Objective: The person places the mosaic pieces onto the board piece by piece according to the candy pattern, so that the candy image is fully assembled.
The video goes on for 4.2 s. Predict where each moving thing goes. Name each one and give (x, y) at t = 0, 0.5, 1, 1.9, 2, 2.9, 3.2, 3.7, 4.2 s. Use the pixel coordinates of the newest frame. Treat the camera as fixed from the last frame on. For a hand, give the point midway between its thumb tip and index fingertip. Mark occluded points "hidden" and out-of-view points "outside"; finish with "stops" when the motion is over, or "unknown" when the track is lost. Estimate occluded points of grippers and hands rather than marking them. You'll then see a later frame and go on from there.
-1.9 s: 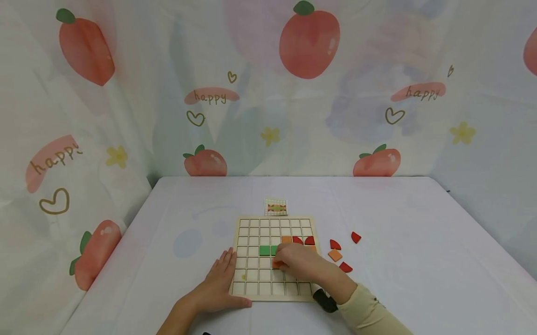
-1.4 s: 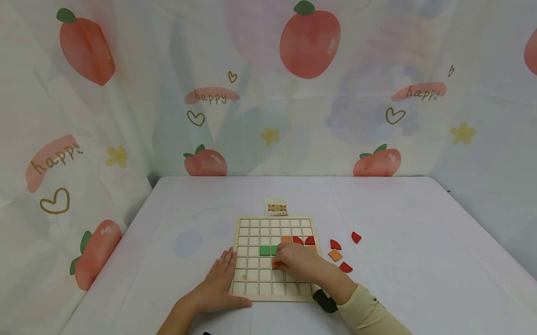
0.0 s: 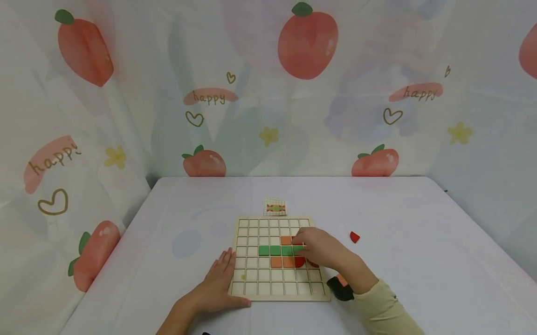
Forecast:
orange square tile: hidden hidden hidden (335, 254) (335, 254) (324, 246) (316, 244) (305, 242) (295, 240)
right hand: (304, 250) (316, 248) (334, 251) (338, 257) (338, 258) (327, 250) (320, 249) (309, 248) (300, 246)

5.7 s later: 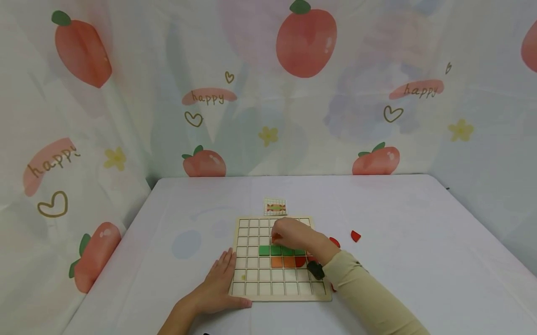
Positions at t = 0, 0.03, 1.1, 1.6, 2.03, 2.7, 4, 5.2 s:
right hand: (283, 243) (283, 243) (282, 243) (294, 239) (307, 236) (328, 234) (358, 239) (355, 238)

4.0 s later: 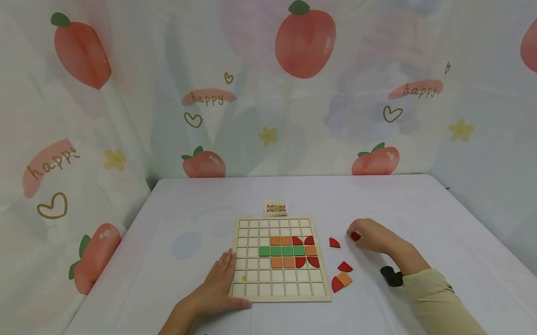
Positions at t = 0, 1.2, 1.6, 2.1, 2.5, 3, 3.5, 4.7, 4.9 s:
red quarter-circle tile: (355, 236) (349, 234) (338, 231) (327, 232) (318, 233) (307, 234) (297, 237) (268, 239) (266, 240)
right hand: (358, 239) (355, 238) (345, 235) (334, 235) (326, 235) (315, 237) (305, 240) (277, 243) (274, 243)

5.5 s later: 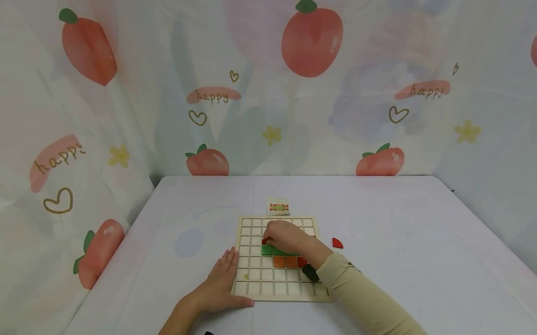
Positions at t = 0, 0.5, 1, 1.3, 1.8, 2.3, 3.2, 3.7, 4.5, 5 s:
right hand: (274, 243) (274, 243) (276, 243) (280, 240) (293, 239) (309, 236) (337, 239) (341, 243) (341, 245) (335, 241)

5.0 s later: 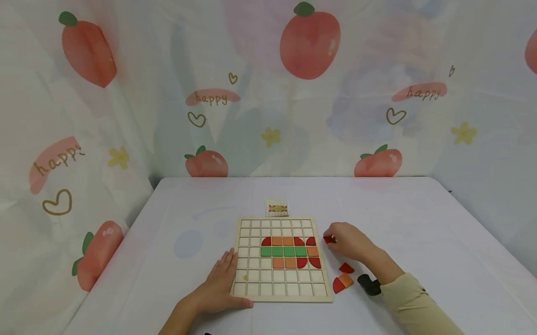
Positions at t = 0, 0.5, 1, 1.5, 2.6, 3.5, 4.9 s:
red quarter-circle tile: (330, 239) (311, 241) (291, 248) (283, 252) (279, 256) (279, 255) (268, 262)
right hand: (334, 241) (316, 244) (299, 250) (292, 255) (287, 256) (287, 259) (276, 266)

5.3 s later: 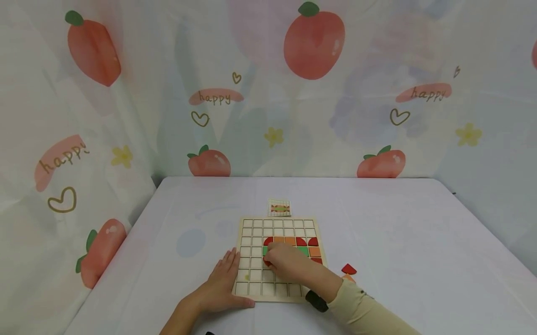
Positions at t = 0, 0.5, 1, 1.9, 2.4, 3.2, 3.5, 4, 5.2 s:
orange square tile: (348, 278) (348, 278) (348, 278) (348, 278) (348, 278) (348, 278) (348, 281) (349, 281) (321, 264)
right hand: (279, 265) (279, 266) (291, 262) (322, 261) (333, 264) (347, 280) (349, 284) (351, 286) (325, 270)

